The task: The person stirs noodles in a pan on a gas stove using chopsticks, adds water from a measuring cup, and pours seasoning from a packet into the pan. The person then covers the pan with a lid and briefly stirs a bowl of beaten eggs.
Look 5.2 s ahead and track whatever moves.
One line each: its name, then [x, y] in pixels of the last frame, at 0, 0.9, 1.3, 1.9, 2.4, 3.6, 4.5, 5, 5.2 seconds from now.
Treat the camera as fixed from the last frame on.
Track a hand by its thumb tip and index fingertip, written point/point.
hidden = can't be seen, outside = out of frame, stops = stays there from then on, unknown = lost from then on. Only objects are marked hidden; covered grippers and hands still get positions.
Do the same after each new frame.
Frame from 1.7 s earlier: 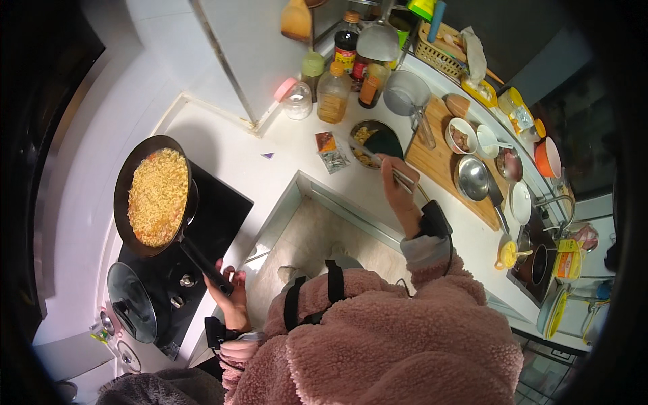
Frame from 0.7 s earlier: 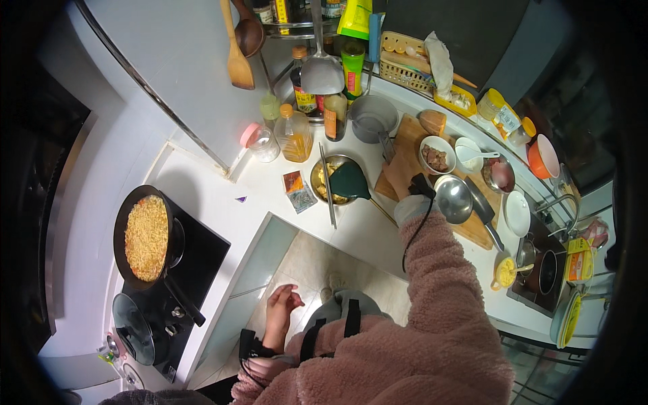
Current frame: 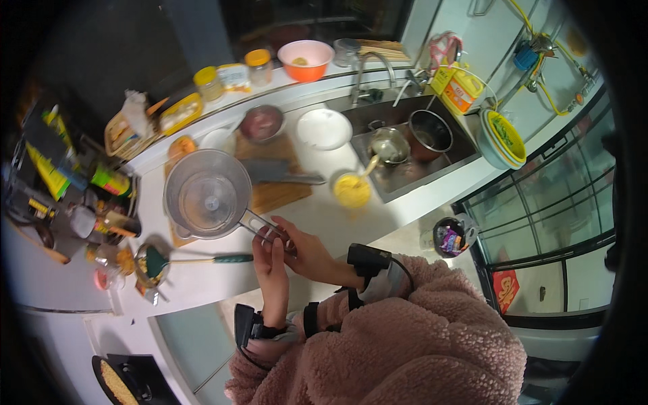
clear plastic measuring cup: [209, 194] [449, 97] [457, 79] [456, 76] [456, 76] [454, 77] [461, 77] [443, 126] [353, 207]
left hand: [273, 240]/[269, 224] [453, 140]/[445, 134] [469, 116]/[460, 112] [469, 112]/[460, 108] [469, 112]/[460, 109] [467, 111]/[458, 109] [469, 116]/[461, 113] [454, 183]/[442, 173] [399, 260]/[387, 250]
right hand: [275, 256]/[274, 218] [430, 103]/[427, 90] [412, 90]/[408, 83] [410, 90]/[406, 83] [416, 95]/[414, 89] [417, 97]/[414, 92] [423, 100]/[421, 97] [444, 153]/[425, 163] [378, 230]/[354, 241]

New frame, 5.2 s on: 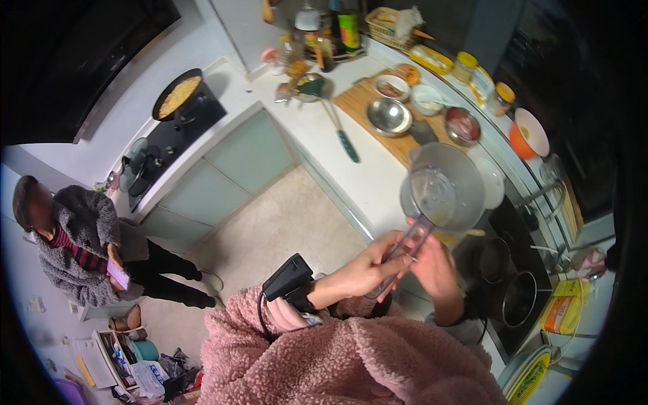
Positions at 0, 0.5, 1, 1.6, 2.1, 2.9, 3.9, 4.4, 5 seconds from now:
clear plastic measuring cup: [442, 190] [235, 79] [182, 61] [167, 83] [171, 68] [180, 61] [173, 75] [327, 52] [362, 63]
left hand: [409, 260]/[413, 249] [230, 136]/[252, 147] [181, 134]/[183, 138] [191, 122]/[195, 127] [191, 123]/[197, 127] [191, 124]/[196, 127] [180, 128]/[186, 131] [171, 134]/[176, 139] [174, 143]/[187, 149]
right hand: [427, 239]/[409, 224] [247, 112]/[242, 114] [197, 75]/[201, 77] [181, 96]/[185, 95] [180, 82]/[185, 85] [192, 69]/[194, 74] [190, 98]/[192, 93] [326, 80]/[326, 87] [356, 72]/[351, 78]

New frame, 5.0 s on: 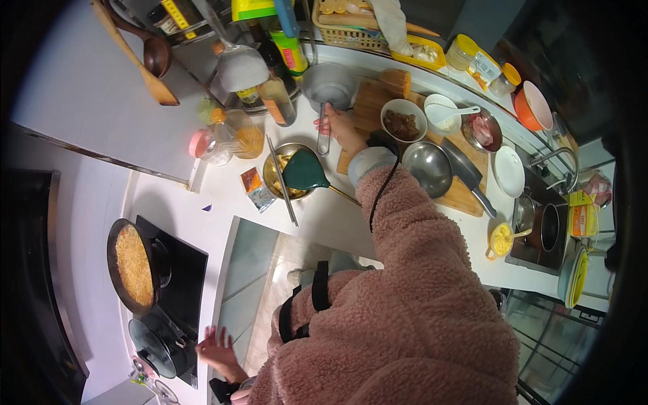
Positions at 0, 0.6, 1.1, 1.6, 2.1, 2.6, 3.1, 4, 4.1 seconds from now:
pair of metal chopsticks: [281, 179] [281, 179] [237, 195] [184, 216] [167, 224] [129, 235] [153, 213] [128, 227] [127, 224]
silver stove knob: [175, 324] [175, 324] [175, 324] [175, 324] [175, 324] [175, 324] [182, 310] stops
left hand: [195, 339]/[207, 326] [280, 199]/[288, 203] [270, 232]/[277, 240] [180, 310]/[200, 304] [183, 286]/[190, 281] [182, 288]/[188, 281] [192, 304]/[179, 304] [177, 286]/[184, 278] [177, 285]/[184, 278]
right hand: [326, 103]/[320, 113] [356, 196]/[348, 199] [290, 243]/[271, 235] [145, 262]/[139, 257] [140, 250]/[146, 243] [116, 253]/[117, 249] [136, 236]/[140, 232] [115, 246]/[117, 243] [113, 243]/[116, 240]

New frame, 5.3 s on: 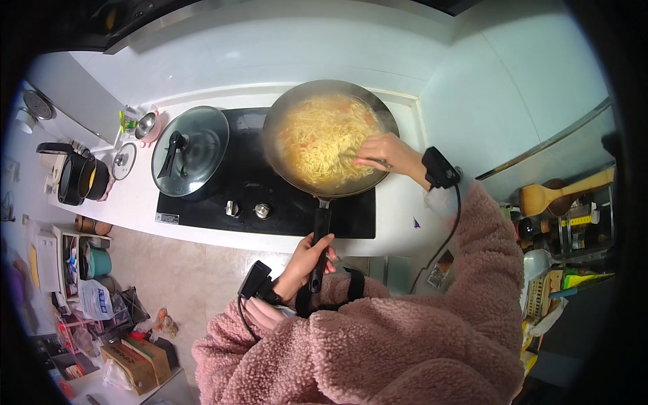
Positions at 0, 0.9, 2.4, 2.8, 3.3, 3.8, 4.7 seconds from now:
pair of metal chopsticks: [367, 158] [365, 134] [422, 218] [470, 309] [459, 288] [462, 292] [462, 292]
orange seasoning packet: hidden hidden [448, 259] [448, 259] [448, 259] [447, 258] [465, 361]
left hand: [330, 234]/[331, 239] [332, 234]/[330, 240] [273, 213]/[285, 229] [298, 270]/[298, 276] [354, 311]/[352, 311] [428, 265]/[435, 258] [459, 336]/[456, 333]
right hand: [358, 163]/[368, 158] [358, 136]/[360, 138] [415, 216]/[414, 217] [460, 306]/[469, 302] [437, 293]/[453, 284] [427, 360]/[427, 355] [467, 352]/[468, 343]

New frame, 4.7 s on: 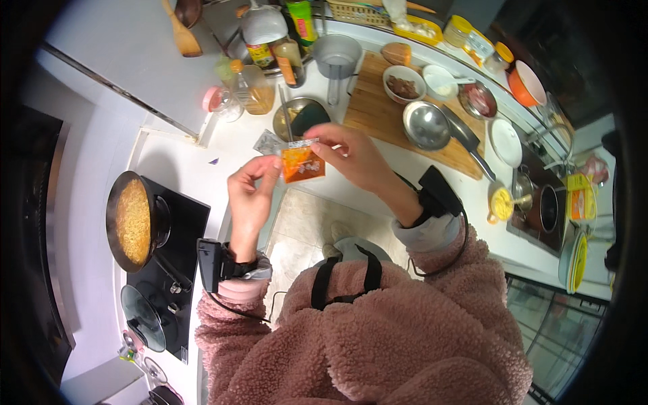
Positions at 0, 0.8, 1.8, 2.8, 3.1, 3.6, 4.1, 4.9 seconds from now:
orange seasoning packet: [302, 162] [471, 174] [478, 172] [474, 172] hidden hidden hidden [474, 172]
steel cleaver: [463, 133] [463, 133] [480, 137] [475, 136] [474, 138] [471, 137] [472, 136] [475, 132]
left hand: [276, 162]/[280, 162] [445, 170]/[445, 175] [467, 172]/[464, 180] [462, 176]/[461, 178] [468, 175]/[466, 176] [469, 176]/[466, 175] [465, 173]/[461, 173] [460, 175]/[460, 180]
right hand: [319, 145]/[314, 140] [467, 162]/[466, 154] [484, 171]/[482, 163] [478, 169]/[478, 168] [476, 170]/[478, 170] [473, 164]/[474, 161] [474, 164]/[472, 169] [483, 156]/[478, 169]

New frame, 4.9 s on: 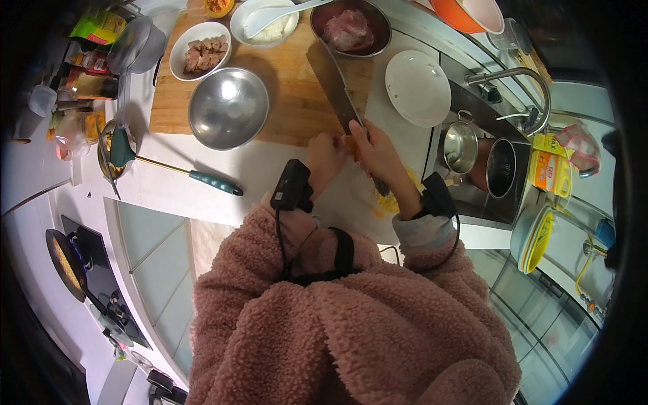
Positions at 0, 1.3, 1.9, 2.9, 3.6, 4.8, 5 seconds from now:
orange seasoning packet: [347, 144] [327, 157] [274, 164] [239, 229] [241, 283] [209, 324] [212, 316]
steel cleaver: [334, 86] [320, 92] [314, 81] stops
left hand: [337, 141]/[338, 146] [314, 156]/[316, 157] [269, 173]/[273, 165] [241, 218]/[238, 207] [239, 271]/[237, 269] [218, 321]/[205, 311] [226, 323]/[205, 307]
right hand: [353, 124]/[353, 139] [342, 132]/[349, 138] [291, 179]/[288, 153] [242, 221]/[248, 213] [240, 280]/[252, 273] [211, 334]/[199, 315] [213, 321]/[195, 306]

